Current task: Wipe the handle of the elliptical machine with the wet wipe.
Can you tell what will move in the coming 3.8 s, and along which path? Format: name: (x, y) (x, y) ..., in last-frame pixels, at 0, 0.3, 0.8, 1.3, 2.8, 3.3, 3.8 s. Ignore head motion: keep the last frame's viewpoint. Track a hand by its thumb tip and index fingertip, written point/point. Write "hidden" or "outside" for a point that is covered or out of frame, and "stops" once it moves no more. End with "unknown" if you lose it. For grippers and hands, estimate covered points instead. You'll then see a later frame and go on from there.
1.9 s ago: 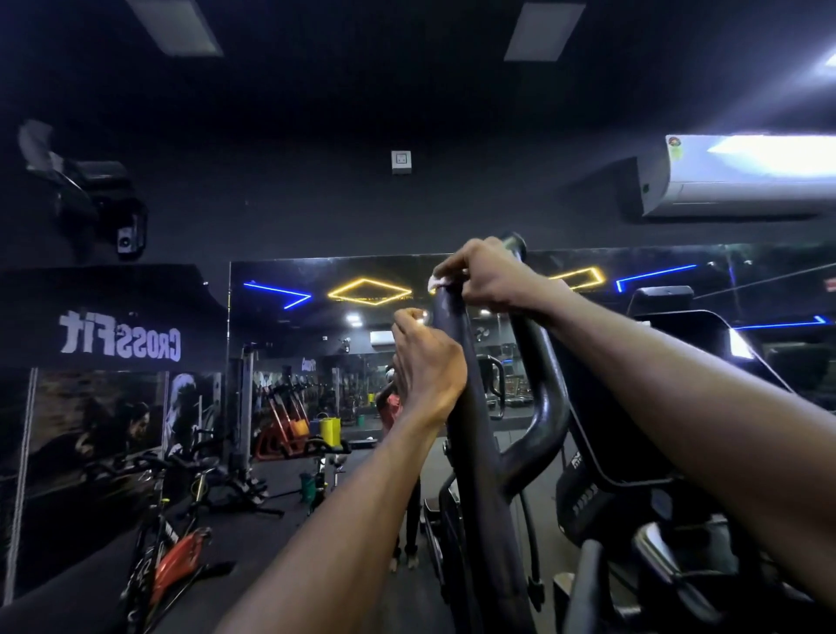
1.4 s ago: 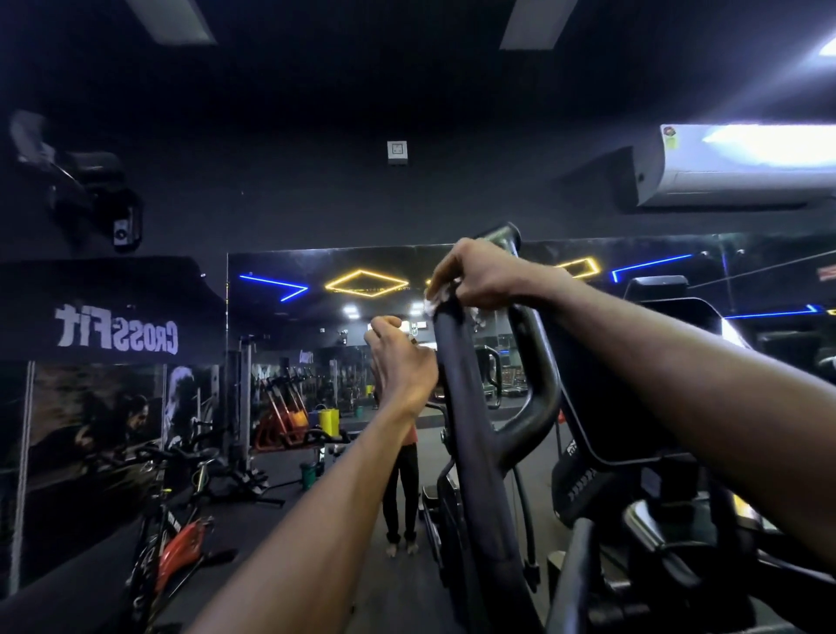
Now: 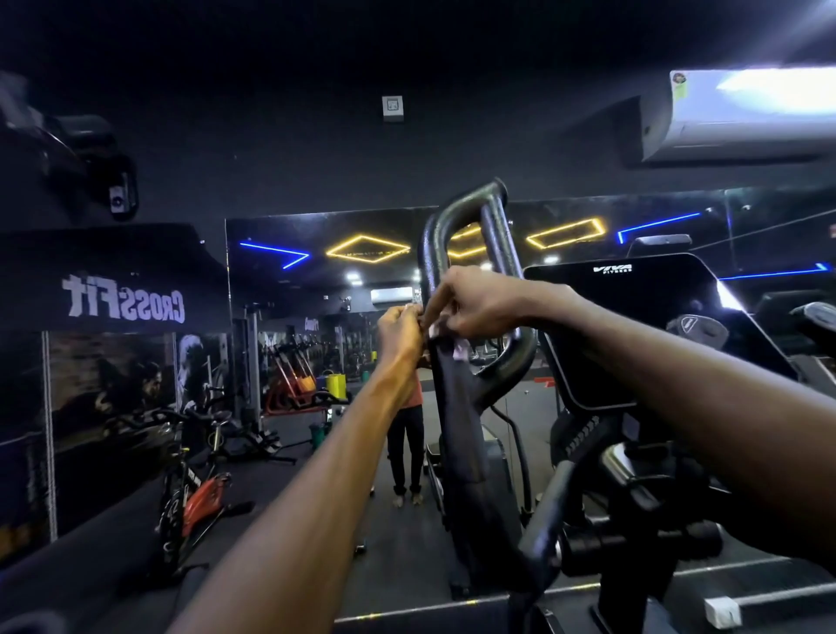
white wet wipe: (451, 340) (463, 376) (458, 362) (444, 390) (480, 523) (504, 514) (503, 531)
left hand: (416, 314)/(429, 316) (417, 322)/(427, 326) (424, 347)/(429, 346) (426, 359)/(444, 373) (425, 402)/(454, 412) (425, 415)/(452, 420) (435, 429)/(475, 454)
right hand: (440, 322)/(423, 324) (455, 363)/(437, 368) (462, 366)/(444, 357) (458, 434)/(448, 414) (509, 551)/(492, 499) (515, 524)/(503, 531) (519, 530)/(498, 528)

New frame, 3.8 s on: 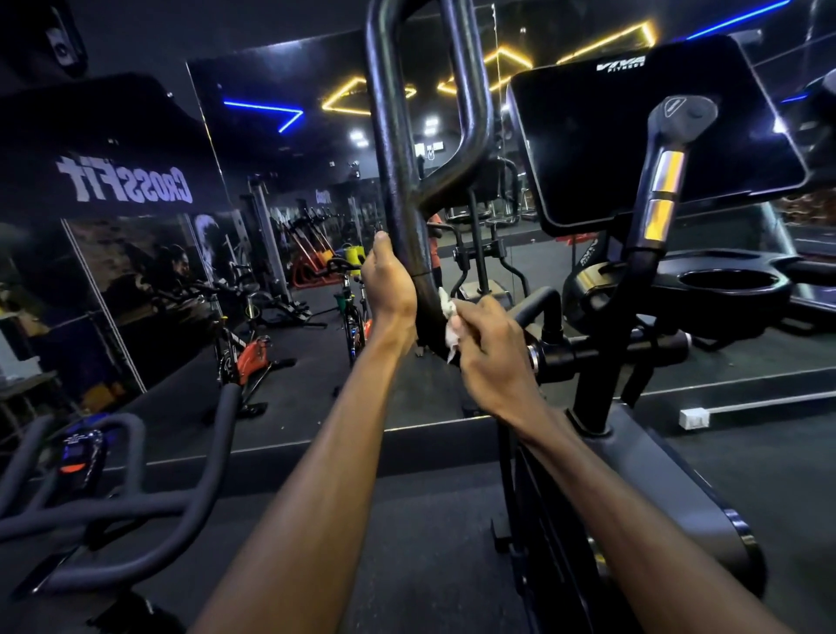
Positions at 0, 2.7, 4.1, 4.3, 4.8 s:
white wet wipe: (449, 320) (507, 315) (437, 165) (432, 166) hidden
left hand: (384, 236)/(420, 254) (466, 309)/(482, 308) (400, 210)/(385, 210) (404, 188)/(383, 182) (410, 154)/(387, 134)
right hand: (462, 317)/(447, 320) (511, 327)/(500, 309) (430, 159)/(439, 165) (442, 169)/(445, 168) (458, 118)/(450, 118)

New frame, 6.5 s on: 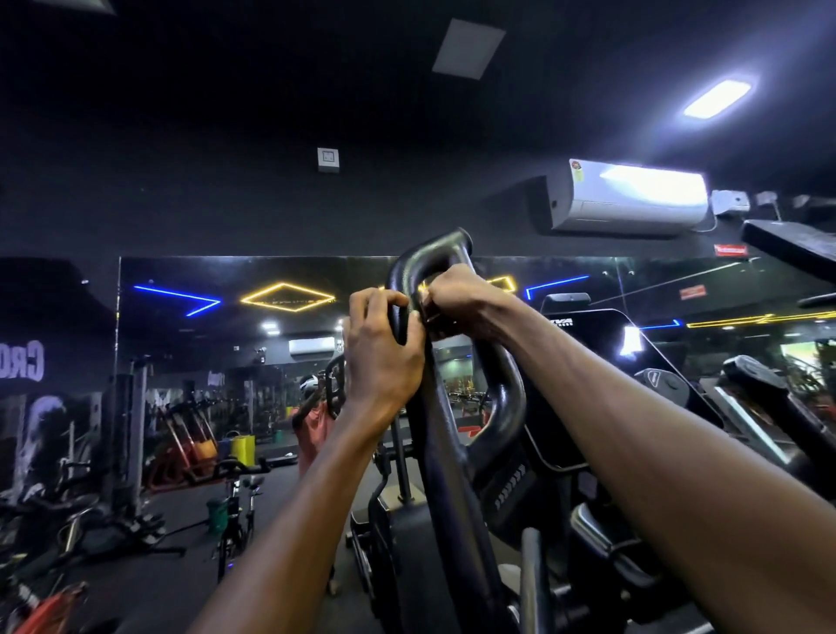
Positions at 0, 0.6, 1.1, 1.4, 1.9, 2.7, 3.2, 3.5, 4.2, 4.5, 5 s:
white wet wipe: (423, 293) (445, 357) (460, 396) (426, 301) (381, 262) (429, 299) (442, 292) (457, 294) (454, 315) (465, 338) (468, 366)
left hand: (414, 314)/(405, 302) (393, 316)/(398, 309) (390, 319)/(393, 314) (432, 310)/(422, 306) (381, 257)/(378, 252) (429, 303)/(431, 312) (407, 272)/(419, 281) (398, 252)/(407, 272) (395, 248)/(400, 266) (390, 242)/(400, 271) (398, 261)/(399, 278)
right hand: (432, 306)/(424, 307) (450, 363)/(439, 366) (468, 379)/(453, 380) (434, 316)/(426, 303) (485, 276)/(479, 271) (481, 277)/(469, 279) (484, 281)/(464, 282) (481, 277)/(469, 285) (480, 284)/(460, 302) (484, 303)/(464, 320) (499, 331)/(469, 351)

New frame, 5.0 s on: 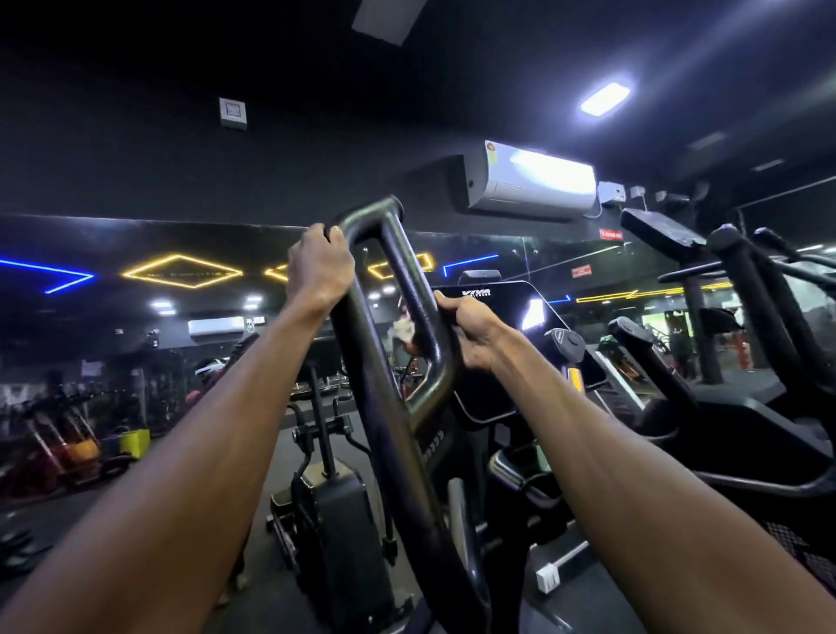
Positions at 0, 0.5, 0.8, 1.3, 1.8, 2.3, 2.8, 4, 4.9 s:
white wet wipe: (402, 329) (401, 351) (410, 373) (436, 433) (445, 363) (382, 232) (359, 190) (343, 200) (326, 215)
left hand: (331, 223)/(331, 242) (335, 237)/(326, 245) (345, 259)/(333, 263) (356, 286)/(338, 279) (354, 286)/(330, 274) (377, 234)/(374, 230) (343, 189)/(344, 186) (358, 223)/(370, 235) (330, 222)/(343, 240)
right hand: (431, 296)/(403, 315) (451, 325)/(419, 335) (458, 367)/(429, 365) (441, 419)/(436, 423) (453, 341)/(455, 359) (379, 233)/(379, 238) (390, 201)/(395, 198) (395, 228)/(398, 224) (405, 243)/(407, 234)

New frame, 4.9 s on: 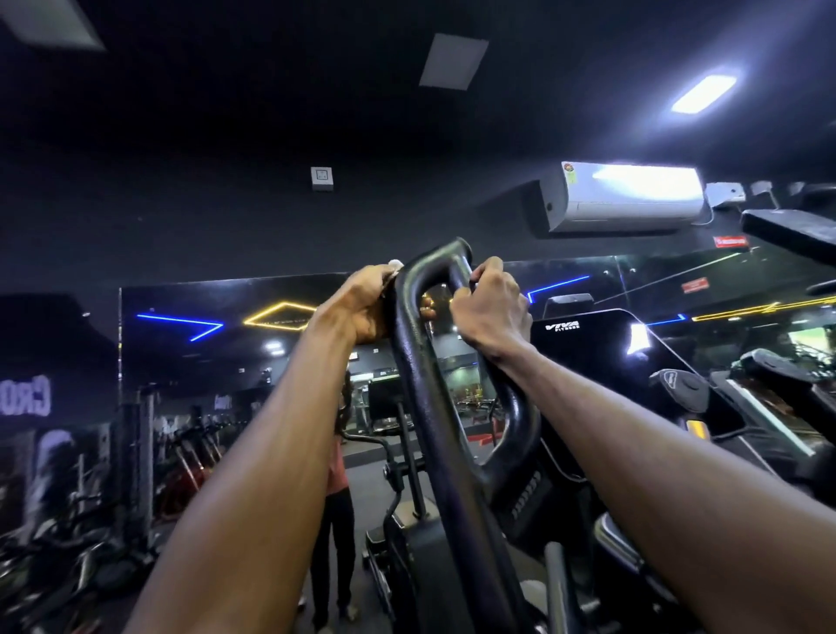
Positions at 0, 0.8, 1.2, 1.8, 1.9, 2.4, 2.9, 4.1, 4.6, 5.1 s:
white wet wipe: (393, 267) (391, 356) (384, 359) (413, 388) (419, 407) (414, 450) (450, 522) outside outside outside
left hand: (398, 273)/(411, 289) (400, 350)/(434, 350) (390, 353)/(421, 366) (418, 392)/(439, 404) (416, 400)/(442, 419) (422, 448)/(467, 453) (443, 522)/(425, 483) outside outside outside
right hand: (473, 287)/(476, 276) (475, 298)/(479, 282) (475, 301)/(483, 285) (478, 312)/(487, 298) (479, 313)/(488, 300) (480, 327)/(491, 308) (489, 363)/(500, 331) (528, 513)/(532, 506) (560, 631)/outside outside

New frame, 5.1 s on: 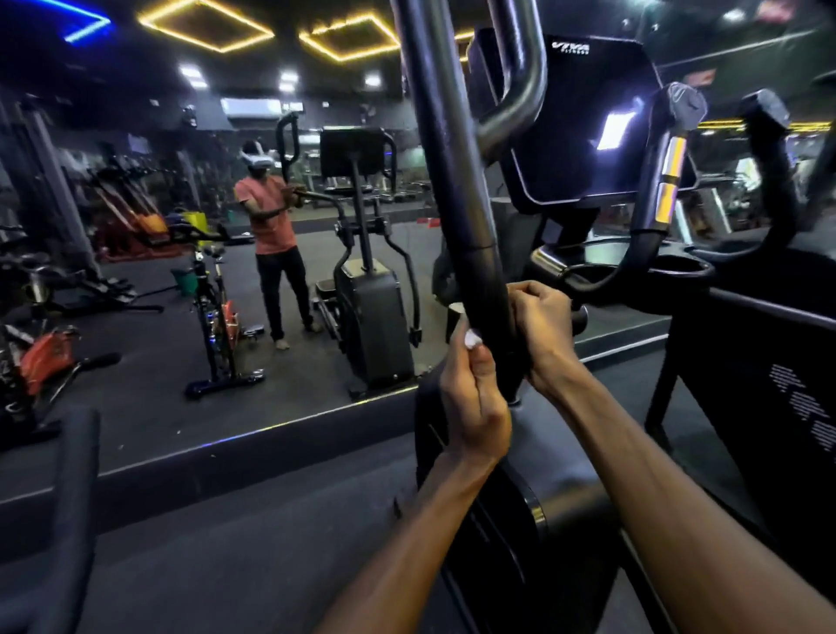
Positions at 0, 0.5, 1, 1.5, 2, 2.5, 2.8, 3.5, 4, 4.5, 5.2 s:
white wet wipe: (472, 339) (488, 353) (506, 320) (520, 294) (510, 286) (496, 291) (488, 293) (476, 297) (482, 293) (489, 287) (477, 318)
left hand: (469, 339)/(492, 313) (486, 365)/(486, 312) (479, 344)/(488, 294) (490, 315)/(505, 284) (490, 310)/(503, 277) (496, 296)/(504, 271) (498, 287)/(502, 269) (482, 301)/(489, 292) (498, 280)/(500, 261) (479, 293)/(500, 275) (484, 324)/(499, 310)
right hand: (504, 300)/(494, 295) (519, 309)/(512, 308) (507, 301)/(504, 305) (525, 328)/(513, 312) (483, 318)/(495, 307) (470, 286)/(490, 279) (477, 292)/(491, 282) (484, 287)/(487, 279) (481, 286)/(487, 292) (515, 343)/(507, 342) (518, 383)/(509, 367)

